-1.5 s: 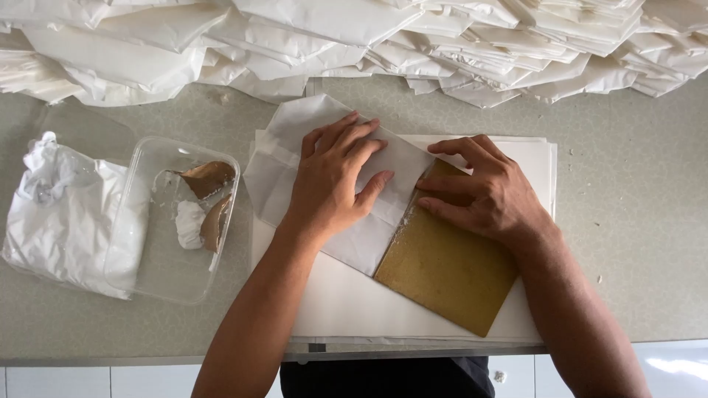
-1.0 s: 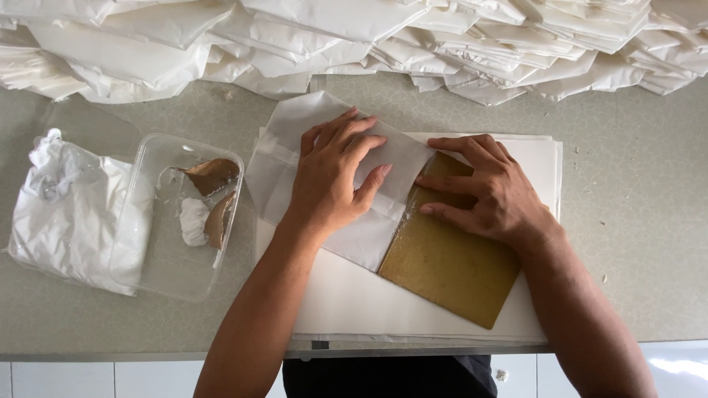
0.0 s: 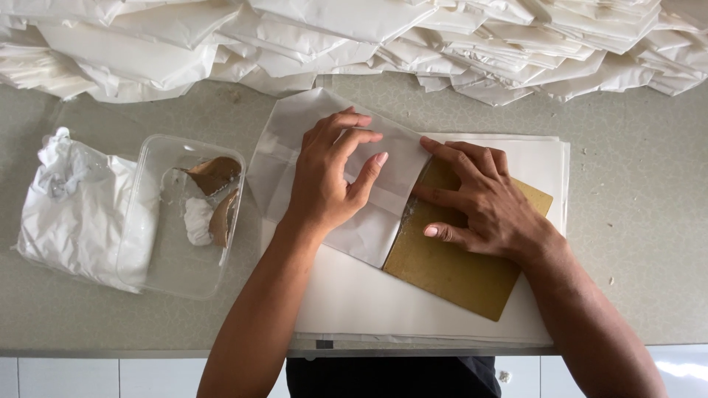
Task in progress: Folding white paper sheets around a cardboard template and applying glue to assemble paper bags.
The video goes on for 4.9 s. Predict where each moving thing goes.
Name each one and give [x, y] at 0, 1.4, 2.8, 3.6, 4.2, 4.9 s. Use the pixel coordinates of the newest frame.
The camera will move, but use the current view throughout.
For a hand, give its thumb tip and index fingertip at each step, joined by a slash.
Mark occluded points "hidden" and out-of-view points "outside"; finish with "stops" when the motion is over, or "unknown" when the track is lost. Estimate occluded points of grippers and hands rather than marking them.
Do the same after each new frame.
white paper bag: [341, 179] [346, 172] [375, 163] [367, 182] [239, 246] [195, 135]
brown cardboard template: [459, 240] [460, 238] [492, 229] [486, 231] [475, 257] [462, 240]
left hand: [384, 155]/[379, 140] [276, 120]/[279, 91] [284, 119]/[298, 102] [268, 142]/[270, 164] [89, 250]/[101, 247] [28, 203]/[29, 163]
right hand: [420, 234]/[411, 198] [419, 245]/[416, 194] [441, 235]/[466, 188] [496, 152]/[500, 127] [546, 183]/[584, 223] [524, 177]/[526, 174]

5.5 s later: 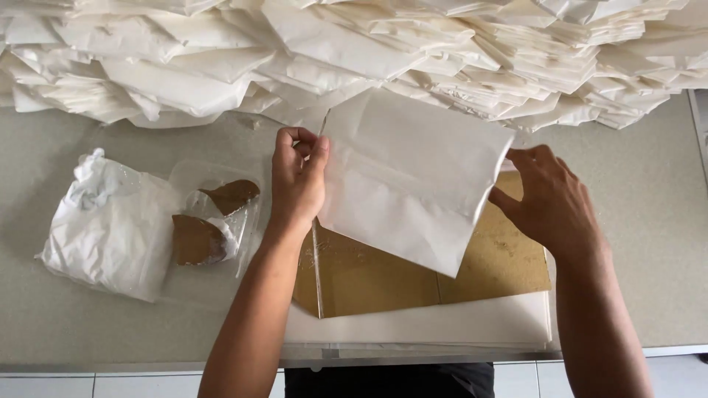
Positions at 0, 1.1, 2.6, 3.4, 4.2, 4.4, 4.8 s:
white paper bag: [412, 179] [381, 176] [201, 167] [417, 178] [409, 172] [410, 177] [414, 194]
brown cardboard template: [415, 271] [395, 285] [389, 263] [380, 283] [390, 290] [388, 291] [383, 306]
left hand: [323, 140]/[315, 142] [289, 137]/[301, 139] [273, 146]/[302, 153] [321, 135]/[335, 149] [314, 131]/[326, 145] stops
right hand: [485, 191]/[502, 156] [449, 196]/[434, 162] [401, 245]/[418, 192] [420, 227]/[448, 183] [444, 201]/[455, 178] [443, 200]/[451, 179] [442, 204]/[446, 177]

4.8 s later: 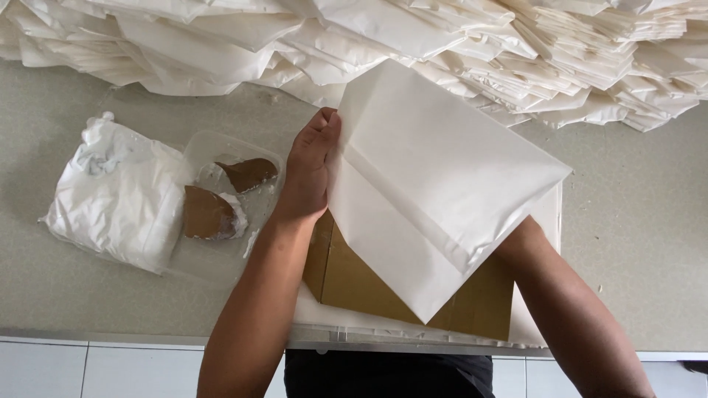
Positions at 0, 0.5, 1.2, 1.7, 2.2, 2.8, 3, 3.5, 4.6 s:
white paper bag: [437, 186] [418, 157] [410, 153] [411, 151] [412, 152] [412, 161] [415, 209] [349, 206] [415, 249]
brown cardboard template: [393, 296] [401, 270] [399, 269] [399, 269] [397, 270] [411, 275] [493, 259] [451, 237] [408, 169]
left hand: [335, 115]/[344, 128] [321, 114]/[331, 126] [318, 111]/[330, 127] [319, 110]/[330, 126] [319, 110]/[330, 125] [323, 111]/[333, 126] [352, 126]/[362, 141] [345, 128]/[366, 136] [364, 165]/[374, 165]
right hand: [462, 198]/[467, 171] [482, 192]/[483, 172] [450, 216]/[465, 185] [459, 211]/[480, 170] [448, 215]/[489, 172] [466, 208]/[493, 169] [480, 180]/[505, 123] [457, 116]/[457, 114] [525, 193]/[482, 177]

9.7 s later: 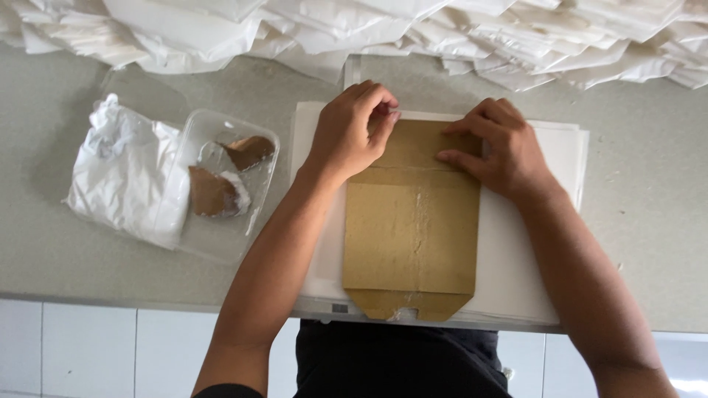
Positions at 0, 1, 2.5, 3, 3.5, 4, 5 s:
brown cardboard template: [413, 221] [413, 221] [410, 220] [411, 217] [409, 215] [402, 217] [402, 209]
left hand: [393, 116]/[393, 110] [394, 122]/[393, 115] [393, 118]/[392, 115] [393, 117]/[390, 109] [380, 101]/[377, 106] [374, 92]/[370, 99] unknown
right hand: [439, 151]/[449, 129] [436, 148]/[446, 124] [457, 139]/[474, 126] [467, 129]/[488, 120] [480, 155]/[466, 146] [473, 196]/[461, 144] [476, 199]/[461, 130]

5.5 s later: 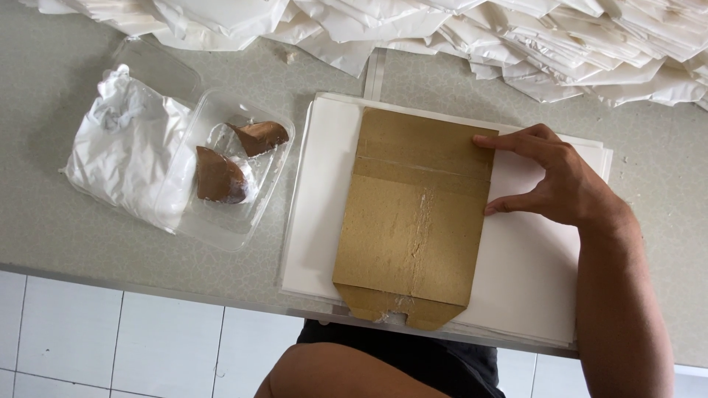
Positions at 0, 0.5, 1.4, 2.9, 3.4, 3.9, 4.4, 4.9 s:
brown cardboard template: [415, 218] [415, 218] [415, 218] [425, 154] [417, 150] [416, 148] [424, 151] [440, 164]
right hand: [490, 214]/[480, 140] [487, 213]/[477, 138] [467, 213]/[475, 145] [488, 141]/[523, 131] [393, 158]/[399, 155] [368, 158]/[367, 154] [530, 176]/[554, 136] [515, 172]/[533, 134]

